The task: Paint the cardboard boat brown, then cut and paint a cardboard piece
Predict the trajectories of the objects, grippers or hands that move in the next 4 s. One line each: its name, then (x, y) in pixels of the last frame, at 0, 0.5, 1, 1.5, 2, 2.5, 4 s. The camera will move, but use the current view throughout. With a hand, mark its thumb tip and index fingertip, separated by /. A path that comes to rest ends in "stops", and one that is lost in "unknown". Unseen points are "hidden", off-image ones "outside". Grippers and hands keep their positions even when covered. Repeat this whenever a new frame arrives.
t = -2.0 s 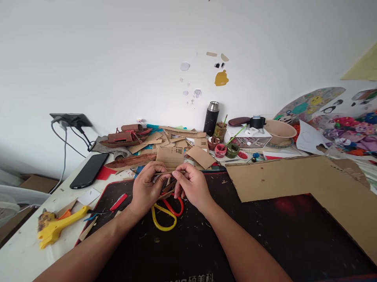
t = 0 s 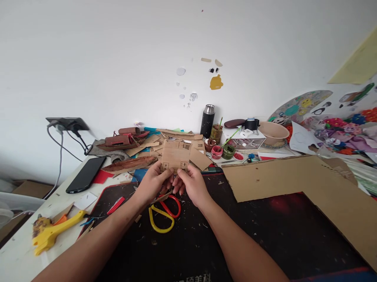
small creased cardboard rectangle with printed symbols: (176, 156) (174, 157) (173, 161) (174, 157) (173, 159) (172, 159) (171, 163)
right hand: (175, 167)/(177, 173) (176, 170)/(180, 171) (173, 172)/(178, 173) (177, 168)/(180, 174) (179, 168)/(184, 176) (174, 171)/(178, 175) (175, 169)/(177, 174)

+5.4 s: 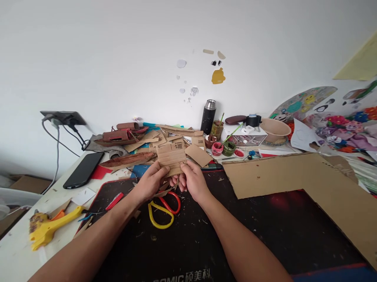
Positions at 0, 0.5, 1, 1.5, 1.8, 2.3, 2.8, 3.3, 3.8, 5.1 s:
left hand: (174, 167)/(174, 168) (174, 169)/(173, 171) (170, 171)/(169, 172) (177, 169)/(174, 174) (178, 169)/(173, 172) (174, 164)/(172, 166) (175, 170)/(173, 167) (173, 166)/(172, 165) (174, 168)/(175, 166) (168, 162)/(172, 160)
right hand: (179, 163)/(181, 172) (180, 163)/(181, 171) (180, 163)/(183, 172) (174, 166)/(178, 172) (173, 167)/(179, 171) (177, 163)/(178, 169) (173, 167)/(175, 167) (175, 165)/(176, 169) (176, 163)/(178, 169) (179, 161)/(183, 171)

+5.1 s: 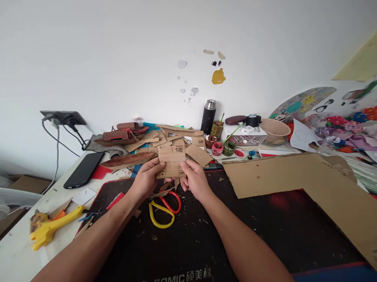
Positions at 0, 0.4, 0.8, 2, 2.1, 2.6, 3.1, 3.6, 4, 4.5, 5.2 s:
small creased cardboard rectangle with printed symbols: (171, 161) (168, 169) (170, 167) (170, 168) (171, 168) (168, 169) (169, 175) (168, 176) (170, 174) (169, 177) (168, 173)
left hand: (169, 163)/(172, 161) (172, 168)/(172, 165) (172, 166)/(172, 163) (172, 166)/(174, 164) (172, 165)/(174, 164) (173, 167)/(172, 163) (175, 173)/(176, 168) (175, 173)/(175, 169) (170, 165)/(171, 165) stops
right hand: (179, 161)/(183, 172) (173, 165)/(175, 173) (173, 165)/(172, 169) (176, 162)/(178, 171) (177, 162)/(180, 172) (173, 164)/(177, 174) (172, 167)/(171, 170) (170, 169)/(171, 172) (172, 165)/(171, 167) (172, 167)/(172, 169) (176, 163)/(180, 174)

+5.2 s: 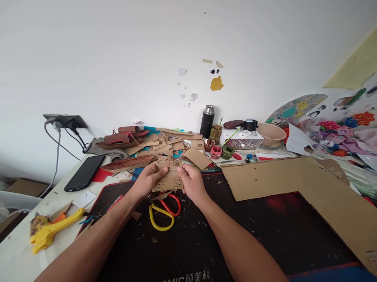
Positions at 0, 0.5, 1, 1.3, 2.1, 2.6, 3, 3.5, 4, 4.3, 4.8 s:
small creased cardboard rectangle with printed symbols: (168, 175) (168, 175) (168, 181) (169, 179) (168, 185) (169, 184) (168, 188) (165, 184) (167, 183) stops
left hand: (173, 169)/(170, 169) (166, 165)/(163, 173) (175, 176)/(174, 172) (174, 171)/(172, 169) (172, 170)/(167, 174) (172, 167)/(169, 172) (171, 169)/(165, 177) (165, 164)/(160, 175) (166, 164)/(162, 173) (165, 165)/(161, 173) (168, 166)/(165, 172)
right hand: (176, 166)/(180, 177) (177, 165)/(181, 176) (172, 170)/(173, 175) (173, 170)/(173, 172) (173, 171)/(174, 173) (174, 170)/(174, 173) (175, 169)/(173, 175) (176, 167)/(175, 176) (175, 166)/(177, 177) (173, 169)/(172, 176) (173, 169)/(173, 176)

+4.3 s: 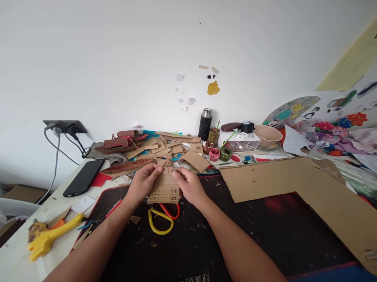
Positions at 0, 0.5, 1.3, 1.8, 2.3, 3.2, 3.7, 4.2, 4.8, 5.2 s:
small creased cardboard rectangle with printed symbols: (166, 186) (168, 185) (169, 176) (169, 175) (166, 174) (169, 170) (168, 167) (173, 174) stops
left hand: (164, 168)/(161, 176) (167, 169)/(165, 175) (168, 169)/(169, 170) (170, 170)/(171, 170) (169, 170)/(164, 173) (154, 173)/(169, 161) (153, 160)/(157, 157) (167, 175)/(168, 175) (163, 172)/(160, 177) (165, 170)/(163, 178)
right hand: (173, 172)/(172, 179) (172, 172)/(173, 178) (174, 169)/(172, 175) (172, 170)/(172, 176) (170, 172)/(174, 182) (180, 164)/(177, 175) (179, 165)/(183, 177) (183, 162)/(183, 174) stops

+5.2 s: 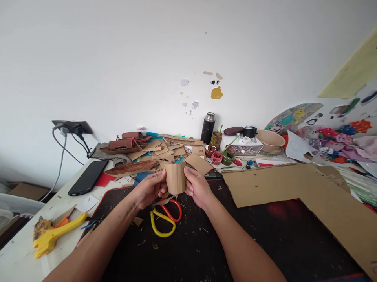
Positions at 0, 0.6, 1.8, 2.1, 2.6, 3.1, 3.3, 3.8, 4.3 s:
small creased cardboard rectangle with printed symbols: (176, 178) (174, 177) (174, 184) (171, 180) (174, 181) (170, 167) (171, 171) (171, 174) (169, 173)
left hand: (169, 172)/(166, 180) (166, 172)/(162, 172) (168, 170)/(163, 178) (162, 166)/(157, 174) (166, 167)/(162, 175) (162, 168)/(157, 174) (163, 169)/(158, 176) (165, 170)/(161, 178) (162, 168)/(160, 176)
right hand: (184, 166)/(185, 176) (184, 165)/(188, 178) (183, 166)/(186, 181) (182, 166)/(185, 181) (183, 165)/(186, 180) (185, 164)/(187, 178) (182, 167)/(185, 181) (178, 168)/(181, 185) (179, 168)/(181, 185)

